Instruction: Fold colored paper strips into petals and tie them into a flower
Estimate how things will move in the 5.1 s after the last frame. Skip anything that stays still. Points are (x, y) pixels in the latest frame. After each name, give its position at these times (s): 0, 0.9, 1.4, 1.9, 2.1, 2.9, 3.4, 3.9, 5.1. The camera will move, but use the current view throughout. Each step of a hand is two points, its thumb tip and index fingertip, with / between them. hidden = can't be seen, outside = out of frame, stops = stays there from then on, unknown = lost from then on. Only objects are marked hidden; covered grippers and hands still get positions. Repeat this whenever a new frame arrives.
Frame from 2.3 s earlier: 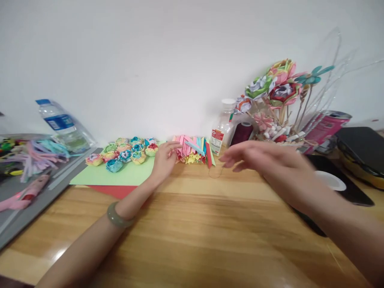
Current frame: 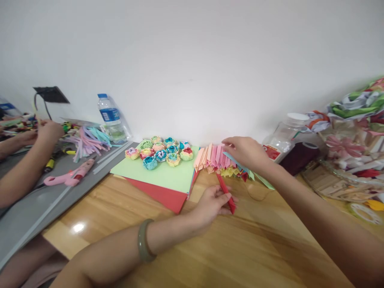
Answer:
pink folded paper strip: hidden hidden (235, 190) (227, 187) (227, 188) (227, 190) (225, 190) (225, 189) (229, 190)
peach folded paper strip: hidden hidden hidden hidden hidden hidden hidden (203, 153) (230, 187)
left hand: (235, 193)/(231, 190) (237, 194)/(233, 192) (233, 188)/(235, 188) (232, 189)/(237, 192) (234, 190)/(237, 191) (231, 188)/(234, 191) (229, 186)/(231, 192) (231, 187)/(229, 191) (233, 189)/(237, 191)
right hand: (226, 147)/(222, 145) (232, 156)/(234, 160) (232, 176)/(234, 185) (232, 189)/(226, 195) (231, 190)/(222, 193) (243, 181)/(238, 181) (202, 163)/(197, 158) (207, 149)/(205, 153) (244, 204)/(236, 200)

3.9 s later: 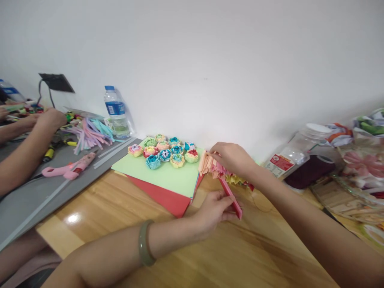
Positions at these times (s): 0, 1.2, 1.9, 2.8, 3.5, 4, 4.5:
red folded paper strip: (230, 198) (235, 200) (232, 198) (233, 199) (235, 203) (241, 212) (242, 214)
pink folded paper strip: (232, 198) (237, 199) (234, 196) (235, 198) (237, 202) (243, 213) (244, 215)
peach folded paper strip: (210, 157) (238, 197) (236, 195) (237, 195) (239, 201) (245, 213) (246, 215)
left hand: (239, 196)/(237, 200) (242, 199)/(245, 201) (244, 202)/(246, 201) (244, 203)/(246, 202) (246, 206)/(247, 204) (251, 213)/(250, 215) (256, 221)/(254, 221)
right hand: (214, 153)/(212, 157) (253, 216)/(245, 212) (243, 212)/(244, 214) (243, 213)/(239, 214) (247, 215)/(237, 217) (238, 239)/(243, 188) (236, 241)/(243, 188)

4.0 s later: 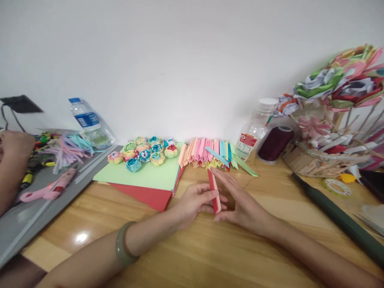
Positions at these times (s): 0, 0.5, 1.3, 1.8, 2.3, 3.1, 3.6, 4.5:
red folded paper strip: (213, 192) (214, 194) (214, 199) (213, 201) (213, 200) (212, 199) (213, 195) (213, 194)
pink folded paper strip: (215, 192) (216, 193) (215, 199) (214, 201) (214, 200) (213, 199) (214, 195) (214, 194)
peach folded paper strip: (217, 192) (218, 193) (217, 199) (216, 201) (216, 200) (215, 199) (216, 196) (216, 195)
left hand: (220, 191)/(222, 193) (223, 197)/(226, 197) (224, 197)/(226, 201) (223, 197)/(224, 202) (225, 196)/(224, 201) (224, 197)/(224, 201) (223, 193)/(222, 195) (223, 195)/(222, 193)
right hand: (213, 216)/(212, 170) (213, 218)/(214, 170) (213, 221)/(209, 175) (212, 223)/(208, 177) (212, 220)/(209, 176) (212, 220)/(209, 177) (213, 214)/(213, 173) (222, 193)/(223, 167)

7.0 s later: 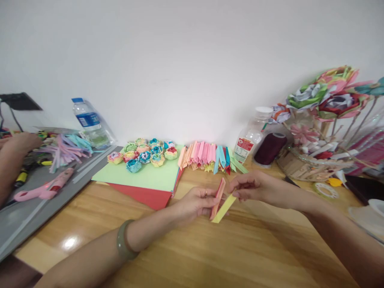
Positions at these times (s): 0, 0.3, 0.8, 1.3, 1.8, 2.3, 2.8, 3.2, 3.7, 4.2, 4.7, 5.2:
red folded paper strip: (217, 198) (218, 201) (220, 197) (218, 203) (219, 199) (218, 202) (217, 201) (215, 201) (215, 199) (211, 193) (207, 189) (205, 197)
yellow folded paper strip: (224, 208) (225, 203) (220, 203) (225, 205) (223, 205) (223, 207) (219, 206) (217, 204) (218, 200) (207, 208) (211, 187) (207, 200)
left hand: (223, 202)/(228, 199) (225, 205)/(231, 200) (224, 206)/(231, 203) (226, 207)/(231, 203) (224, 206)/(232, 205) (224, 207)/(231, 206) (224, 207)/(230, 205) (225, 207)/(226, 208) (227, 206)/(227, 207) (219, 194)/(216, 203) (218, 190)/(215, 197) (215, 188)/(213, 194)
right hand: (231, 195)/(225, 201) (231, 189)/(229, 191) (234, 194)/(231, 196) (235, 192)/(234, 196) (235, 195)/(235, 199) (232, 191)/(229, 195) (228, 190)/(230, 192) (224, 187)/(224, 184) (223, 190)/(220, 188) (218, 192)/(209, 173) (220, 195)/(227, 161) (205, 215)/(206, 176)

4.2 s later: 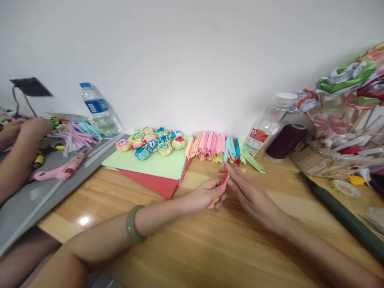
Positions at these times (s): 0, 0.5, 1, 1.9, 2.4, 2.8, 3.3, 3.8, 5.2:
red folded paper strip: (223, 182) (219, 178) (216, 186) (226, 192) (220, 206) stops
yellow folded paper strip: (217, 197) (222, 177) (218, 189) (228, 196) (226, 208) (229, 211) stops
red folded paper strip: hidden hidden hidden hidden (239, 159) (239, 161) (247, 145) (223, 143) (195, 126)
left hand: (230, 184)/(226, 193) (229, 179)/(225, 187) (227, 178)/(223, 184) (237, 199)/(232, 203) (205, 154)/(209, 154) (219, 160)/(225, 161) (229, 164)/(232, 167) (232, 148)/(234, 151) (204, 131)/(205, 130)
right hand: (228, 183)/(219, 162) (231, 185)/(241, 151) (213, 203)/(217, 165) (228, 184)/(226, 183) (232, 186)/(230, 183) (239, 163)/(244, 175) (263, 161)/(257, 165) (236, 153)/(236, 168) (225, 148)/(226, 145)

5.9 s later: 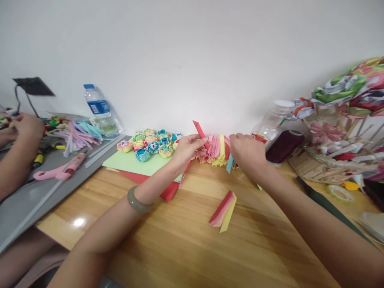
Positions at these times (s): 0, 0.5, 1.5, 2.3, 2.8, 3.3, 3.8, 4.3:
red folded paper strip: (200, 134) (203, 136) (212, 148) (183, 121) (181, 118) (217, 147) (219, 152) (219, 154)
pink folded paper strip: hidden (228, 134) (215, 147) (184, 119) (182, 117) (219, 145) (220, 151) (220, 153)
peach folded paper strip: hidden hidden hidden hidden (189, 149) (221, 142) (221, 150) (222, 152)
left hand: (209, 140)/(209, 140) (211, 141)/(210, 143) (219, 148)/(221, 150) (189, 117)/(195, 119) (186, 114)/(193, 116) (221, 144)/(226, 148) (223, 151)/(229, 152) (222, 150)/(230, 154)
right hand: (236, 144)/(232, 145) (240, 144)/(234, 142) (221, 154)/(212, 148) (193, 152)/(188, 155) (198, 145)/(198, 149) (233, 157)/(227, 158) (234, 172)/(224, 170) (236, 170)/(223, 167)

